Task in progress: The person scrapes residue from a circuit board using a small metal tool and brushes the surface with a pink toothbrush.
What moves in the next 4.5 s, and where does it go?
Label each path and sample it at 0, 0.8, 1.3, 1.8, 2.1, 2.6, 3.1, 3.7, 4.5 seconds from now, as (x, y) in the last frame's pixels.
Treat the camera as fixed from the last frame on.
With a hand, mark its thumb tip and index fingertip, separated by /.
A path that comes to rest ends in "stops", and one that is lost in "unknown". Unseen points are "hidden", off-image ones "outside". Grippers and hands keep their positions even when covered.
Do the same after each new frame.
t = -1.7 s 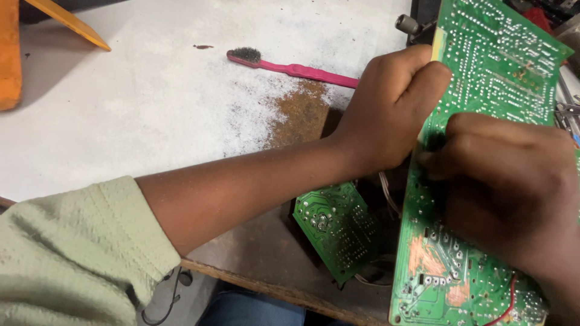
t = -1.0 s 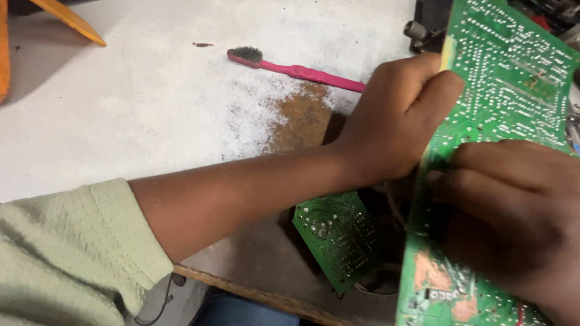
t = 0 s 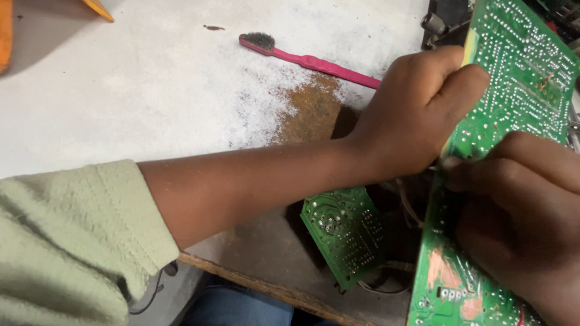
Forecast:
large green circuit board: (507, 168) (519, 179) (509, 176) (513, 180) (515, 173) (536, 167) (524, 167) (514, 169) (533, 182)
small metal scraping tool: (440, 167) (455, 185) (441, 194) (448, 185) (473, 147) (458, 157) (457, 174) (451, 169) (453, 170)
left hand: (480, 74)/(452, 105) (495, 77)/(457, 107) (485, 81)/(450, 108) (487, 76)/(452, 106) (488, 66)/(453, 100) (496, 72)/(477, 102) (488, 67)/(468, 99) (478, 74)/(443, 106) (484, 79)/(459, 107)
right hand: (474, 202)/(458, 171) (476, 215)/(471, 191) (470, 229)/(453, 191) (472, 219)/(463, 186) (494, 173)/(496, 167) (506, 179)/(484, 157) (491, 207)/(479, 182) (469, 196)/(465, 179) (466, 216)/(470, 192)

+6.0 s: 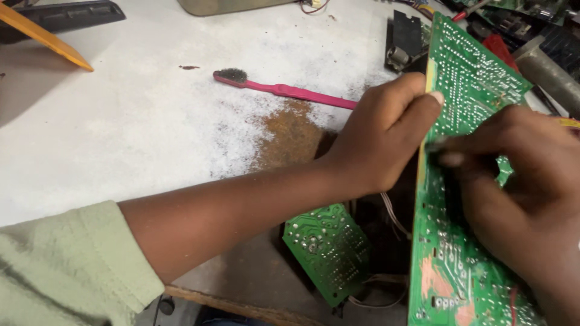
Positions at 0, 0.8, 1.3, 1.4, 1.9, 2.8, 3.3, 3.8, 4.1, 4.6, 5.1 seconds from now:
large green circuit board: (471, 181) (491, 190) (487, 192) (488, 192) (484, 190) (488, 198) (490, 199) (490, 203) (490, 200) (488, 198) (473, 203)
small metal scraping tool: (432, 152) (456, 164) (455, 171) (456, 169) (453, 174) (459, 197) (460, 196) (464, 200) (463, 200) (457, 193) (474, 157)
left hand: (439, 97)/(416, 123) (469, 223)/(460, 114) (455, 213)/(443, 144) (455, 212)/(441, 146) (450, 215)/(437, 148) (458, 227)/(443, 152) (456, 227)/(446, 156) (458, 225)/(444, 156) (460, 226)/(447, 155) (457, 220)/(444, 153) (436, 195)/(439, 123)
right hand: (468, 170)/(450, 155) (488, 178)/(481, 164) (478, 184)/(475, 176) (484, 185)/(479, 174) (465, 177)/(477, 185) (472, 216)/(473, 196) (480, 212)/(481, 202) (485, 223)/(484, 210) (485, 224)/(482, 208) (472, 214)/(487, 205) (478, 156)/(488, 153)

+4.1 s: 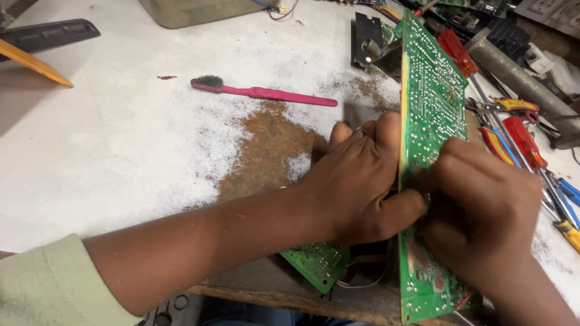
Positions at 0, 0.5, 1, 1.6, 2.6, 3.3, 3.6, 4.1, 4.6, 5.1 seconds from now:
large green circuit board: (435, 174) (433, 172) (423, 179) (421, 169) (423, 176) (426, 178) (425, 175) stops
small metal scraping tool: (414, 177) (409, 172) (417, 138) (392, 141) (389, 144) (382, 146) (382, 148) (389, 139) (411, 107) (404, 129)
left hand: (414, 199)/(399, 140) (411, 194)/(396, 138) (391, 174)/(390, 113) (388, 164)/(397, 116) (388, 176)/(388, 120) (381, 174)/(392, 124) (381, 169)/(386, 111) (380, 166)/(385, 110) (390, 177)/(391, 104) (391, 176)/(391, 113)
right hand: (434, 195)/(429, 181) (423, 188)/(433, 178) (420, 137)/(427, 133) (423, 138)/(407, 126) (424, 142)/(404, 130) (412, 148)/(395, 135) (410, 151)/(397, 139) (426, 144)/(405, 133) (423, 109)/(426, 105) (434, 129)/(437, 130)

